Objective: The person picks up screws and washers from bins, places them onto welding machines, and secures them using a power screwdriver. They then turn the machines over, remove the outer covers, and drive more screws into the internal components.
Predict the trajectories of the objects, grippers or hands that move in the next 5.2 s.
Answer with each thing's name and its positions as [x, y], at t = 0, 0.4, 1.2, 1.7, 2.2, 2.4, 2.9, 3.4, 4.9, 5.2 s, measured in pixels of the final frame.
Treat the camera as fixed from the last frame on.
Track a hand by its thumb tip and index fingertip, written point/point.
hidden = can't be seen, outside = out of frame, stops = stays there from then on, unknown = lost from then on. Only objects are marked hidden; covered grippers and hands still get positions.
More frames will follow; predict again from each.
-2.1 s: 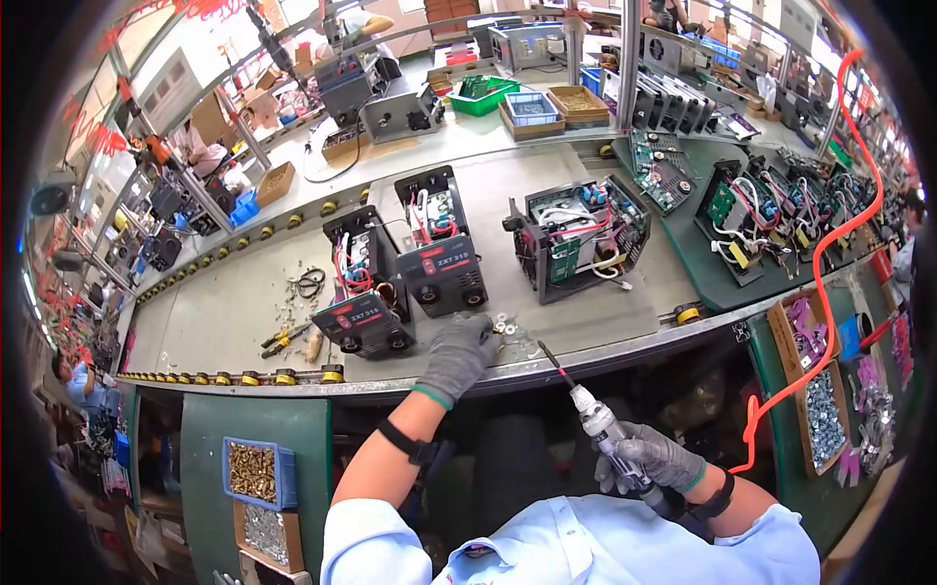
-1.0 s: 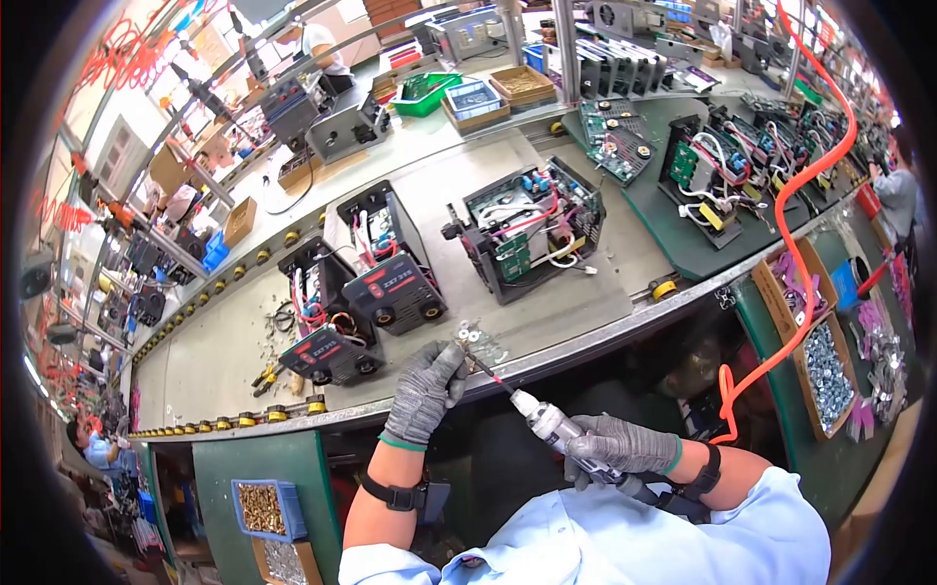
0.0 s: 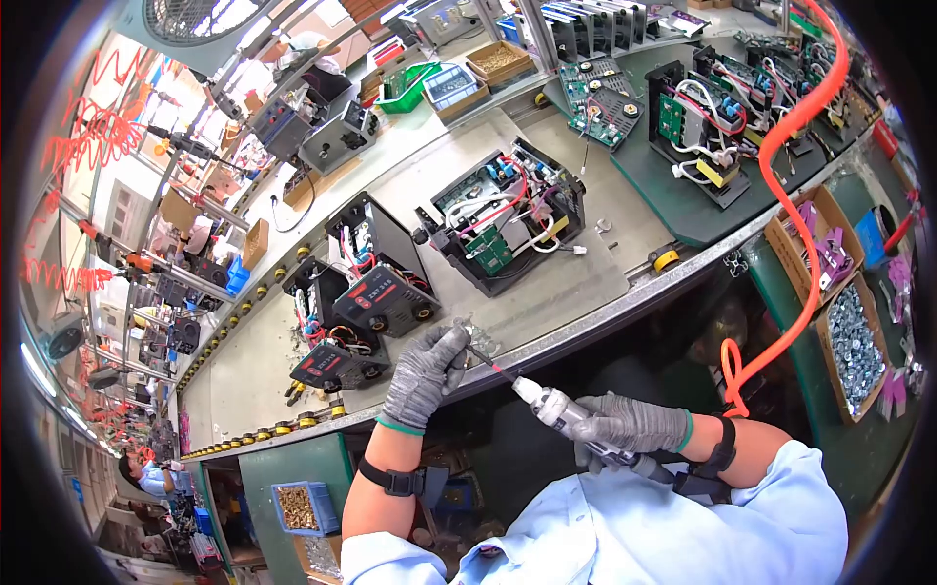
silver pneumatic screwdriver: [580, 426] [601, 416] [610, 414] [632, 397] [630, 355] [626, 354] [621, 342] [616, 335] [608, 348] [609, 351]
small brass screw: [468, 347] [482, 313] [497, 304] [518, 278] hidden hidden hidden hidden hidden hidden
left hand: [461, 326]/[465, 346] [465, 325]/[455, 323] [485, 297]/[487, 295] [511, 259]/[512, 275] [501, 221]/[495, 223] [509, 216]/[500, 216] [493, 156]/[483, 151] [566, 194]/[496, 166] [547, 209]/[494, 163] [544, 212]/[494, 162]
right hand: [575, 431]/[564, 439] [589, 416]/[579, 417] [606, 419]/[592, 419] [634, 408]/[612, 405] [621, 343]/[605, 353] [611, 337]/[590, 334] [605, 336]/[590, 333] [610, 316]/[594, 341] [595, 292]/[577, 339] [596, 291]/[583, 340]

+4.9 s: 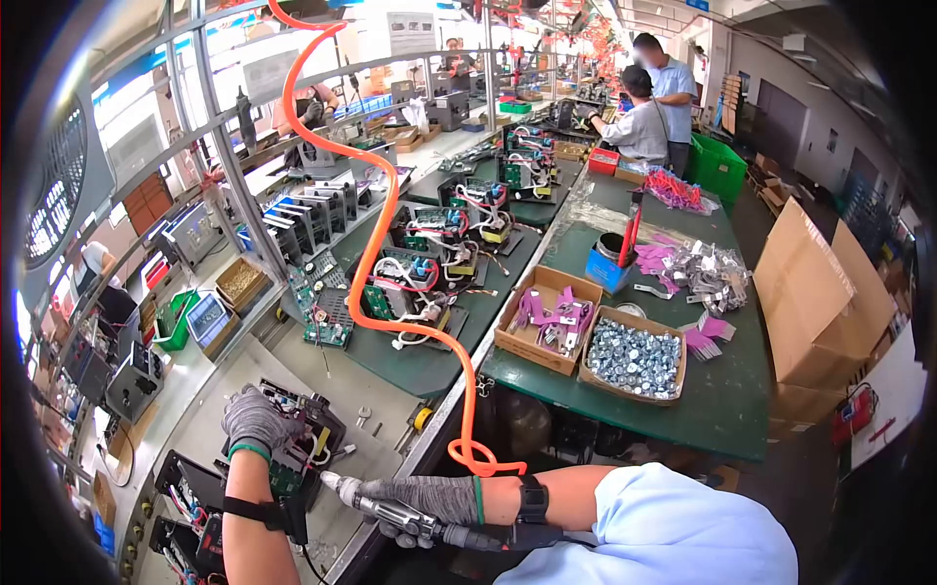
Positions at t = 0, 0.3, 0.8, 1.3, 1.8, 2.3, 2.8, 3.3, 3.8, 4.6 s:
silver pneumatic screwdriver: [398, 515] [400, 516] [395, 512] [440, 524] [448, 528] [391, 539] [268, 507] [338, 529] [390, 535] [427, 576]
open black welding machine: [293, 445] [293, 443] [289, 447] [276, 436] [252, 411] stops
open black welding machine: [193, 493] [193, 493] [193, 493] [193, 493] [207, 511] [221, 495] [227, 492] [230, 494] [244, 498] [229, 495]
left hand: [304, 430]/[253, 404] [304, 432]/[252, 402] [276, 414]/[232, 395] [246, 474]/[238, 482] [215, 534]/[187, 526] [193, 465]/[185, 480] [172, 497]/[171, 506] [237, 493]/[230, 492] [203, 459]/[202, 455] [289, 564]/[281, 557]
right hand: [361, 483]/[373, 519] [361, 483]/[377, 518] [362, 477]/[378, 516] [411, 501]/[420, 532] [429, 515]/[437, 534] [383, 541]/[389, 544] [258, 506]/[251, 496] [334, 537]/[319, 530] [382, 550]/[370, 543] [410, 563]/[428, 582]

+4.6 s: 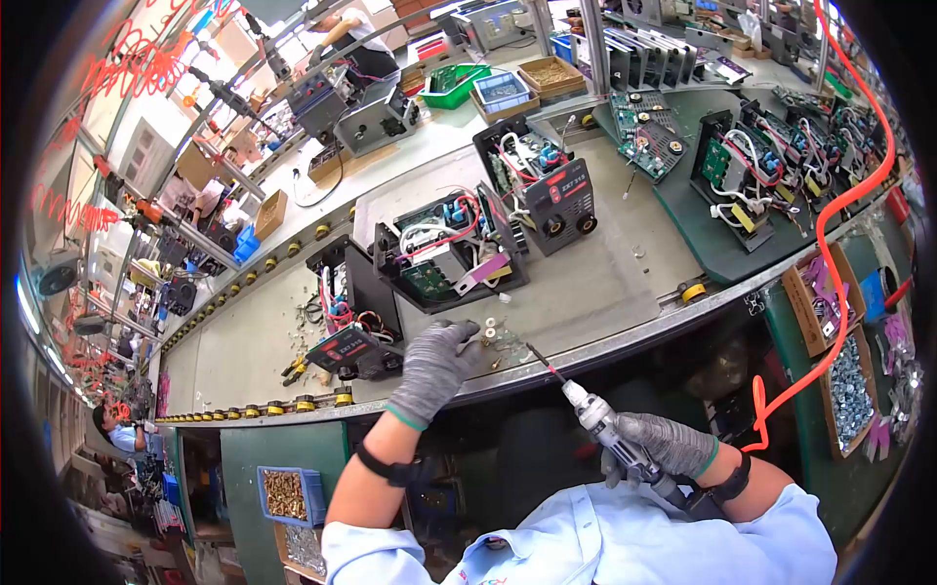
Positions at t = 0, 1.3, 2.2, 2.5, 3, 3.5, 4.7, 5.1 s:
silver pneumatic screwdriver: [616, 440] [580, 430] [625, 429] [615, 429] [602, 433] [598, 428] [601, 418] [633, 414]
small brass screw: hidden [485, 341] [545, 305] [523, 312] [507, 320] [501, 314] [496, 307] [538, 297]
left hand: [477, 344]/[473, 333] [472, 322]/[484, 337] [496, 336]/[476, 326] [481, 309]/[484, 307] [473, 308]/[479, 303] [468, 309]/[474, 304] [429, 292]/[406, 285] [487, 296]/[472, 277]
right hand: [624, 419]/[603, 446] [582, 418]/[567, 439] [629, 402]/[610, 431] [621, 411]/[599, 438] [606, 415]/[586, 440] [602, 412]/[576, 435] [605, 397]/[578, 415] [642, 391]/[614, 415]

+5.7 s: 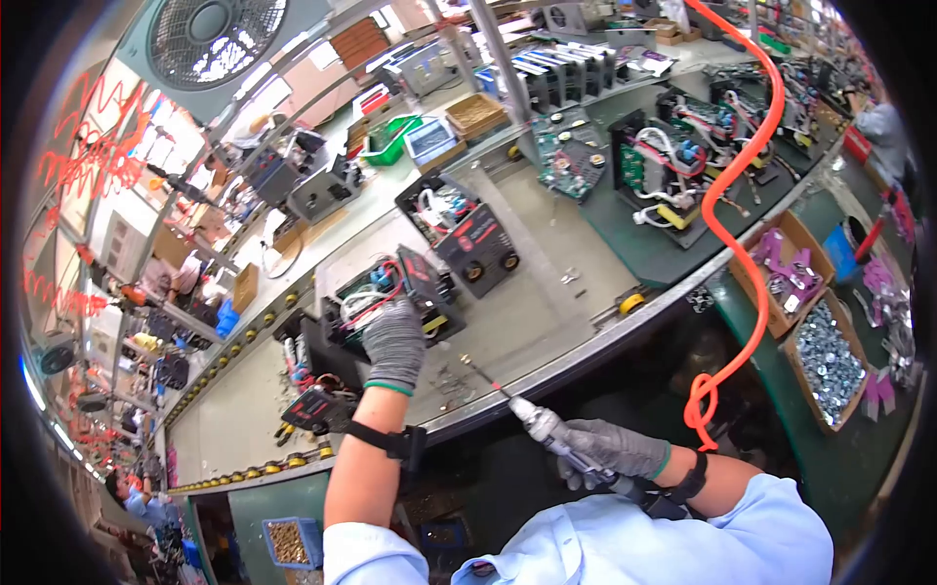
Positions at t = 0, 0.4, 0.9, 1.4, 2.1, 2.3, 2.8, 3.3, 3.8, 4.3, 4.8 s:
silver pneumatic screwdriver: [568, 448] [559, 448] [519, 446] [512, 423] [490, 423] [485, 422] [483, 422] [471, 419] [479, 419] [494, 420] [544, 434]
open black welding machine: [392, 300] [392, 300] [393, 309] [373, 322] [403, 322] [403, 323] [405, 324] [402, 320] [411, 322] [385, 319] [391, 294]
small brass screw: [466, 358] [455, 358] [411, 350] [428, 337] hidden hidden hidden hidden hidden hidden hidden
purple-sleeved metal strip: [406, 324] [396, 324] [383, 325] [383, 325] hidden hidden hidden hidden hidden hidden hidden
left hand: [413, 307]/[405, 310] [411, 303]/[406, 305] [381, 361]/[364, 349] [348, 369]/[342, 358] [431, 288]/[419, 268] [435, 294]/[420, 269] [431, 289]/[419, 262] [432, 291]/[420, 270] [438, 284]/[426, 264] [338, 366]/[338, 371] [341, 318]/[330, 326]
right hand: [566, 435]/[552, 449] [554, 440]/[543, 454] [506, 427]/[508, 438] [505, 411]/[510, 423] [477, 404]/[483, 419] [477, 404]/[479, 422] [488, 397]/[470, 423] [476, 387]/[457, 426] [476, 379]/[462, 420] [483, 373]/[465, 417] [536, 396]/[516, 436]

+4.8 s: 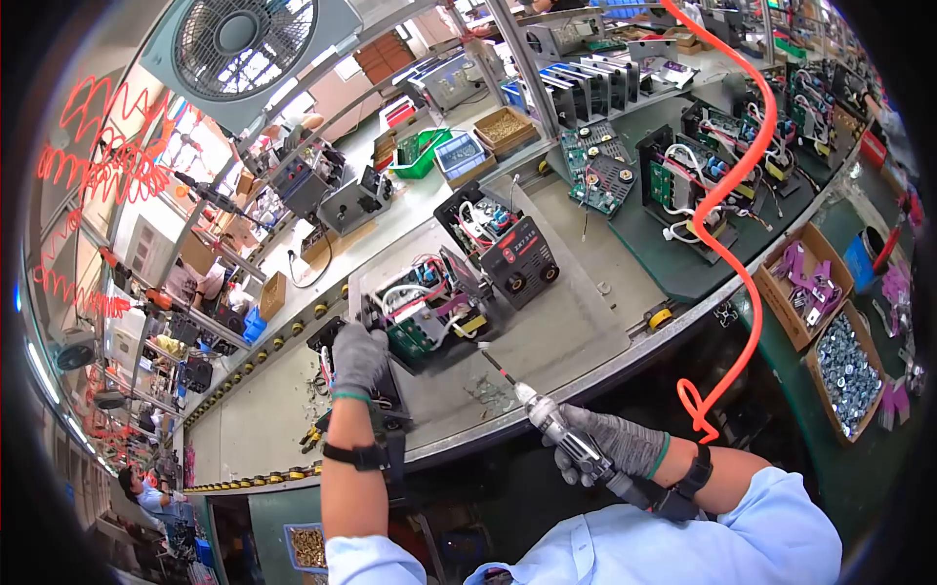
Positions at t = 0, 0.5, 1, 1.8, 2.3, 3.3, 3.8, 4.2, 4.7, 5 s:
silver pneumatic screwdriver: [578, 445] [581, 451] [499, 441] [402, 393] [540, 460] [564, 465] [577, 458] [600, 454] [603, 455] [611, 458]
open black welding machine: [427, 307] [422, 287] stops
open black welding machine: [347, 373] [347, 373] [362, 378] [357, 374] [369, 371] stops
small brass screw: hidden hidden hidden hidden hidden [467, 388] [470, 375] [488, 370] [512, 362] [515, 360]
left hand: [377, 329]/[365, 337] [285, 369]/[272, 352] [369, 439]/[370, 427] [302, 382]/[312, 385] [437, 426]/[431, 414] [458, 379]/[469, 387] [457, 365]/[465, 379] [476, 373]/[460, 376] [479, 376]/[458, 371] [470, 372]/[459, 374]
right hand: [571, 407]/[550, 446] [578, 421]/[560, 450] [493, 453]/[489, 446] [391, 409]/[389, 389] [535, 451]/[530, 450] [555, 460]/[555, 467] [578, 433]/[557, 466] [588, 435]/[576, 455] [595, 437]/[581, 457] [593, 445]/[585, 454]

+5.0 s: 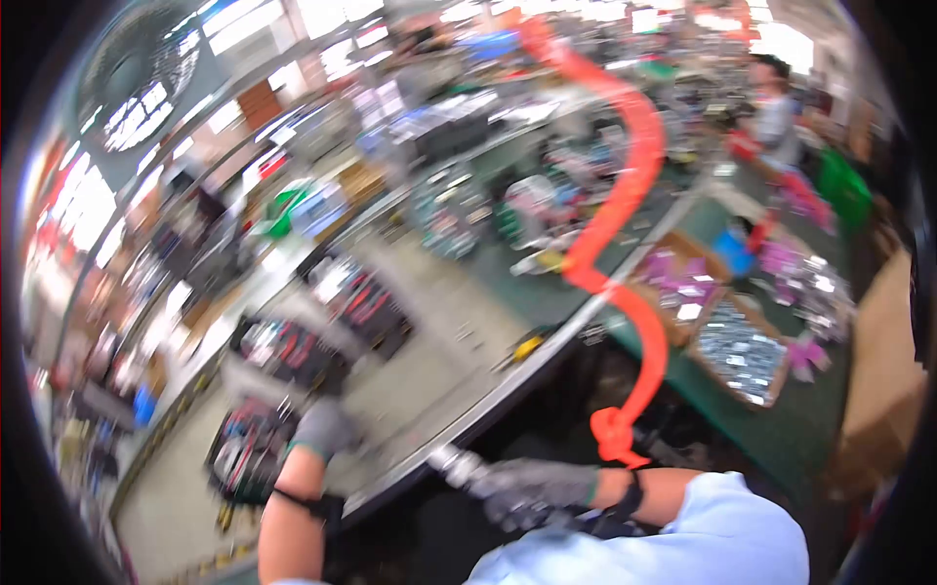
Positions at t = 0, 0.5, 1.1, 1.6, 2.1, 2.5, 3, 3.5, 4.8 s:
silver pneumatic screwdriver: [505, 491] [495, 490] [519, 485] [506, 485] [529, 486] [533, 482] [525, 483] [452, 513] [408, 553]
small brass screw: [384, 417] [388, 414] [396, 409] [402, 405] [428, 404] [434, 404] [426, 406] [320, 453] [295, 495]
left hand: [350, 433]/[340, 437] [358, 416]/[350, 415] [360, 405]/[352, 398] [336, 416]/[333, 417] [347, 415]/[341, 410] [357, 413]/[348, 412] [359, 414]/[352, 418] [313, 456]/[317, 451] [274, 447]/[269, 451]
right hand: [482, 484]/[479, 494] [488, 477]/[480, 491] [506, 479]/[502, 492] [501, 476]/[493, 487] [517, 483]/[517, 499] [523, 474]/[522, 492] [516, 475]/[516, 495] [439, 516]/[440, 515] [388, 558]/[398, 545]

